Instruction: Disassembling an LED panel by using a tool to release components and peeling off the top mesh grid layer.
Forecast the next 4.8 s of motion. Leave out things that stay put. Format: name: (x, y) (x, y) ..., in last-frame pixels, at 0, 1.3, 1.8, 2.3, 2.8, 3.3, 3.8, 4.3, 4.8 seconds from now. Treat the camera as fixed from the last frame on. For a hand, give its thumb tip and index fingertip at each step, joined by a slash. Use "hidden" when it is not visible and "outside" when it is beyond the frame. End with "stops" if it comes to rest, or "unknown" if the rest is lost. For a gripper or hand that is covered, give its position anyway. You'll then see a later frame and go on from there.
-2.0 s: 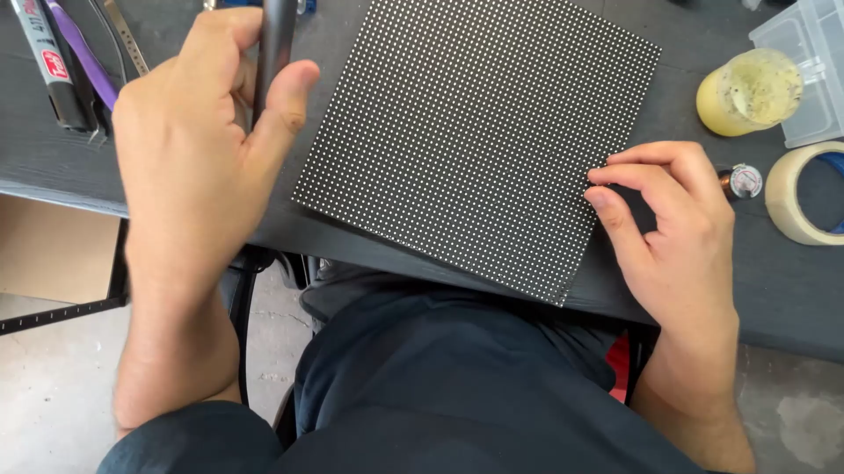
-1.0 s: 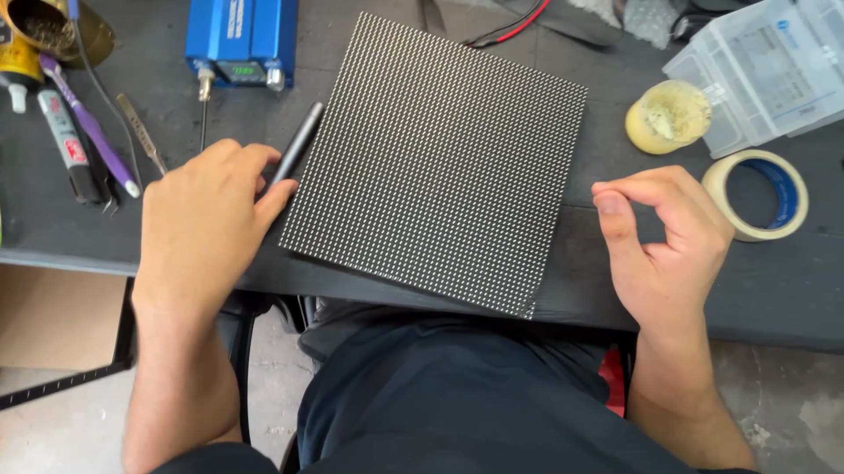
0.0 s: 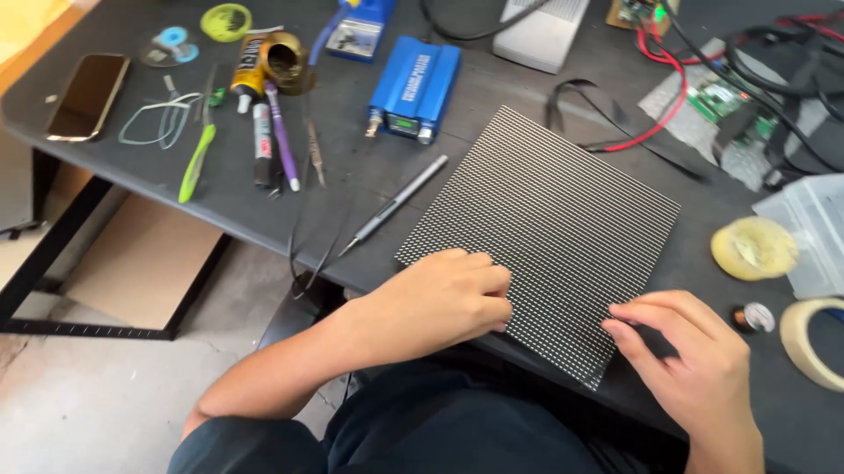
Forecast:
yellow lid holding tiny screws: (226, 21) (226, 21) (219, 17) (427, 93) (595, 217) stops
left hand: (505, 315)/(479, 326) (221, 37)/outside (226, 43)/outside (444, 170)/(464, 86) (580, 250)/(626, 196) (578, 233)/(578, 235) (570, 226)/(565, 240) (579, 226)/(573, 232) (588, 205)/(576, 205)
right hand: (610, 319)/(613, 315) (616, 312)/(617, 304) (635, 294)/(634, 291) (661, 299)/(665, 290) (657, 320)/(662, 301) (647, 310)/(645, 298) (647, 298)/(648, 298) (665, 291)/(674, 309) (656, 249)/(664, 259)

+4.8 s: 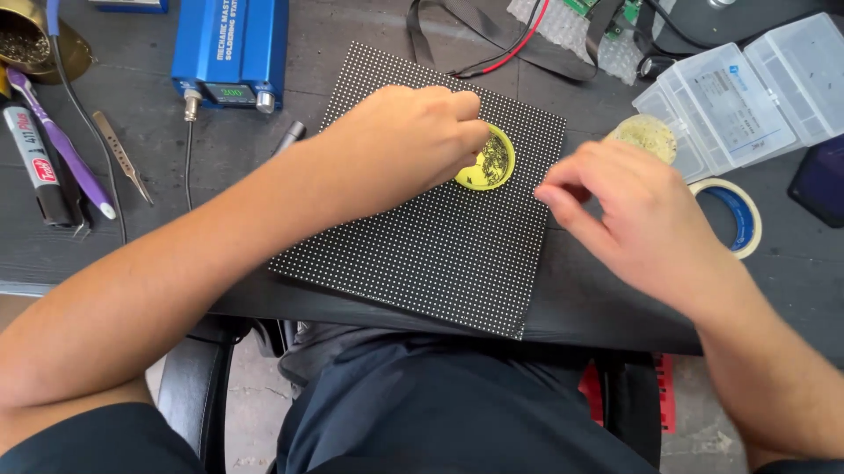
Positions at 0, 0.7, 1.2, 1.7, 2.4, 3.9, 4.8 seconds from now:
left hand: (467, 150)/(454, 153) (417, 215)/(420, 217) (452, 170)/(446, 166) (477, 227)/(457, 226) (477, 170)/(472, 160) (517, 259)/(509, 257) (515, 238)/(498, 234)
right hand: (543, 190)/(553, 197) (484, 210)/(490, 203) (495, 198)/(503, 199) (496, 207)/(512, 207) (518, 203)/(528, 202) (536, 287)/(571, 268) (564, 241)/(577, 246)

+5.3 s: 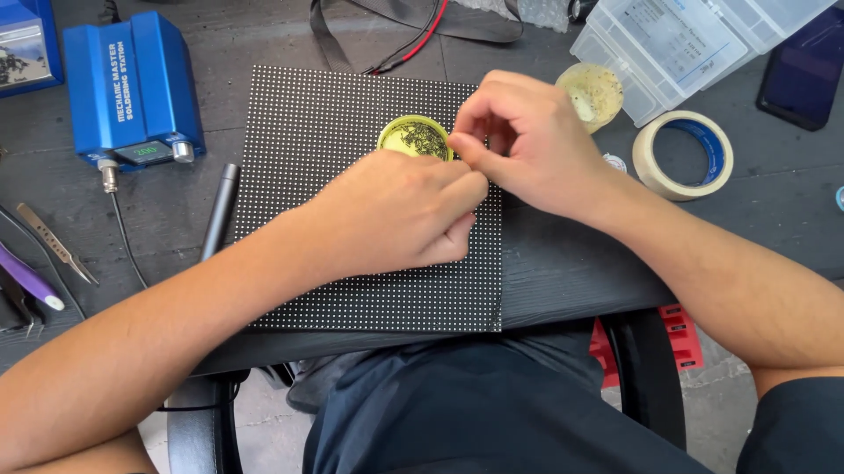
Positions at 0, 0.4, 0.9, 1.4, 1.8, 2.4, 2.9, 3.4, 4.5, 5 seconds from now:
left hand: (465, 210)/(444, 205) (403, 155)/(389, 147) (389, 270)/(380, 283) (356, 245)/(362, 269) (364, 236)/(370, 245) (378, 193)/(380, 191) (346, 265)/(344, 286) (360, 278)/(336, 281) (320, 204)/(316, 198) (375, 266)/(378, 253)
right hand: (453, 136)/(463, 144) (486, 193)/(495, 179) (493, 207)/(510, 209) (428, 160)/(435, 156) (431, 188)/(440, 184) (468, 282)/(476, 268) (445, 299)/(452, 280) (396, 265)/(411, 257) (453, 266)/(459, 252) (463, 280)/(469, 275)

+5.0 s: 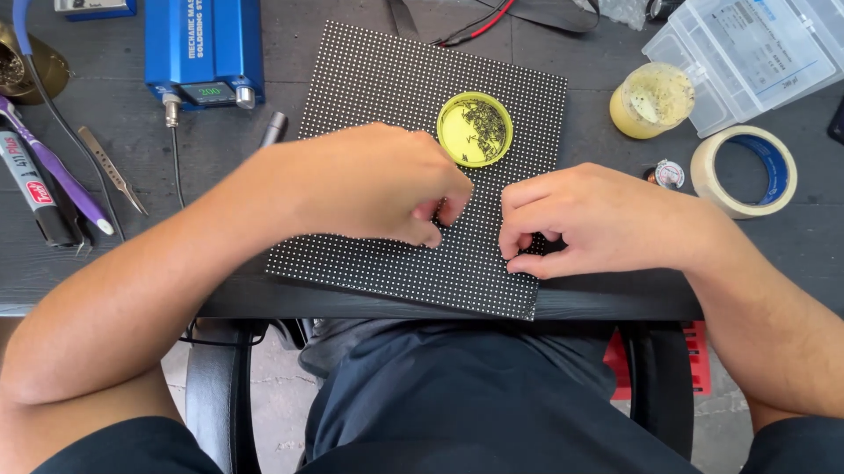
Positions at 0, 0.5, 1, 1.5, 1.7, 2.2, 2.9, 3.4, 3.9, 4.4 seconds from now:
gray electric screwdriver: (273, 132) (273, 132) (273, 132) (273, 132) (273, 132) (243, 173) (332, 110) (228, 180) (205, 198) (345, 163)
left hand: (429, 239)/(432, 227) (487, 238)/(471, 238) (482, 152)/(484, 145) (329, 146)/(292, 135) (258, 189)/(230, 160) (237, 200)/(229, 179) (361, 131)/(355, 130) (253, 179)/(258, 113) (254, 200)/(277, 168) (410, 207)/(406, 130)
right hand: (513, 266)/(520, 262) (528, 248)/(550, 236) (558, 238)/(580, 228) (543, 230)/(541, 201) (526, 274)/(520, 225) (514, 315)/(518, 287) (507, 273)/(511, 250) (439, 207)/(455, 201) (460, 149)/(455, 135) (515, 332)/(517, 264)

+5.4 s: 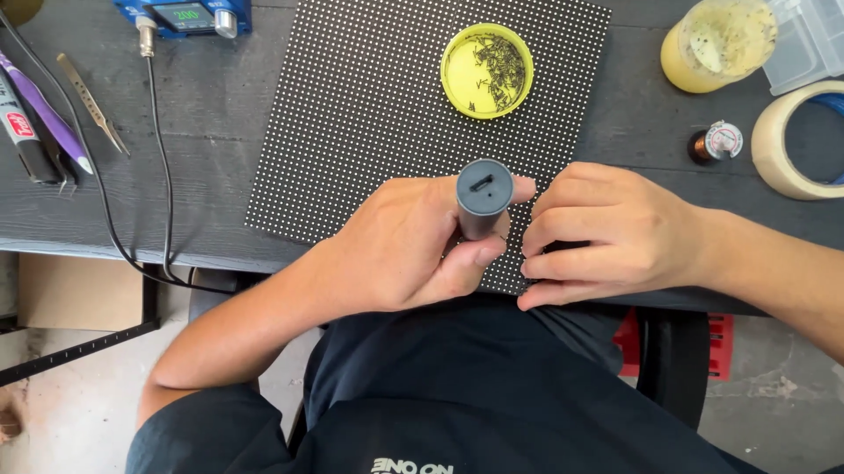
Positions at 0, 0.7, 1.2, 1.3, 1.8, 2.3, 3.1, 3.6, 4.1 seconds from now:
gray electric screwdriver: (481, 208) (506, 221) (517, 239) (514, 241) (511, 231) (507, 234) (496, 223) (492, 222) (488, 226)
left hand: (487, 243)/(520, 188) (504, 252)/(507, 215) (500, 265)/(516, 226) (498, 265)/(514, 230) (496, 259)/(508, 228) (495, 263)/(507, 227) (490, 254)/(504, 215) (490, 258)/(467, 239) (495, 257)/(467, 235)
right hand: (518, 307)/(534, 269) (519, 306)/(537, 270) (514, 311)/(498, 260) (512, 311)/(496, 257) (512, 315)/(495, 255) (514, 320)/(501, 258) (511, 329)/(485, 253) stops

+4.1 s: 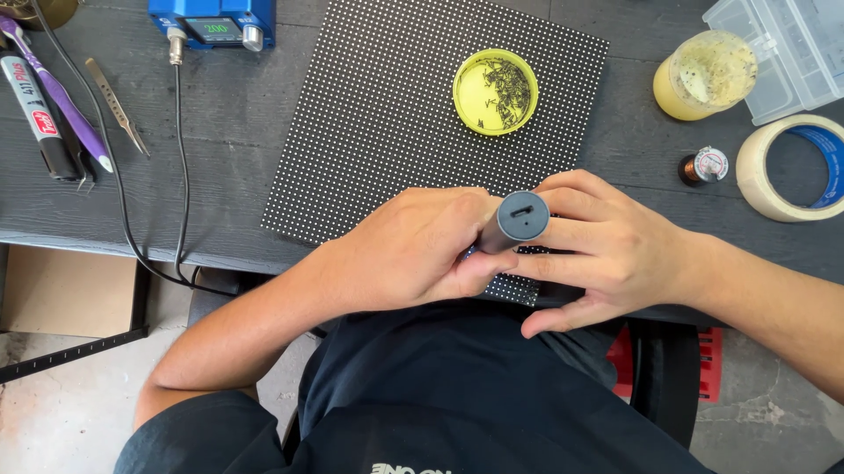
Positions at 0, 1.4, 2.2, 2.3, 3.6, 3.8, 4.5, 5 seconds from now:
gray electric screwdriver: (505, 229) (461, 201) (480, 249) (479, 239) (477, 226) stops
left hand: (508, 260)/(480, 240) (467, 235)/(444, 230) (475, 269)/(477, 228) (475, 264)/(469, 232) (460, 255)/(461, 225) (465, 258)/(458, 231) (465, 256)/(445, 236) (460, 255)/(446, 232)
right hand: (518, 332)/(493, 260) (518, 339)/(489, 265) (508, 271)/(511, 226) (508, 270)/(520, 225) (479, 246)/(485, 244) (467, 234)/(486, 212) (498, 133)/(491, 134) (463, 234)/(493, 223)

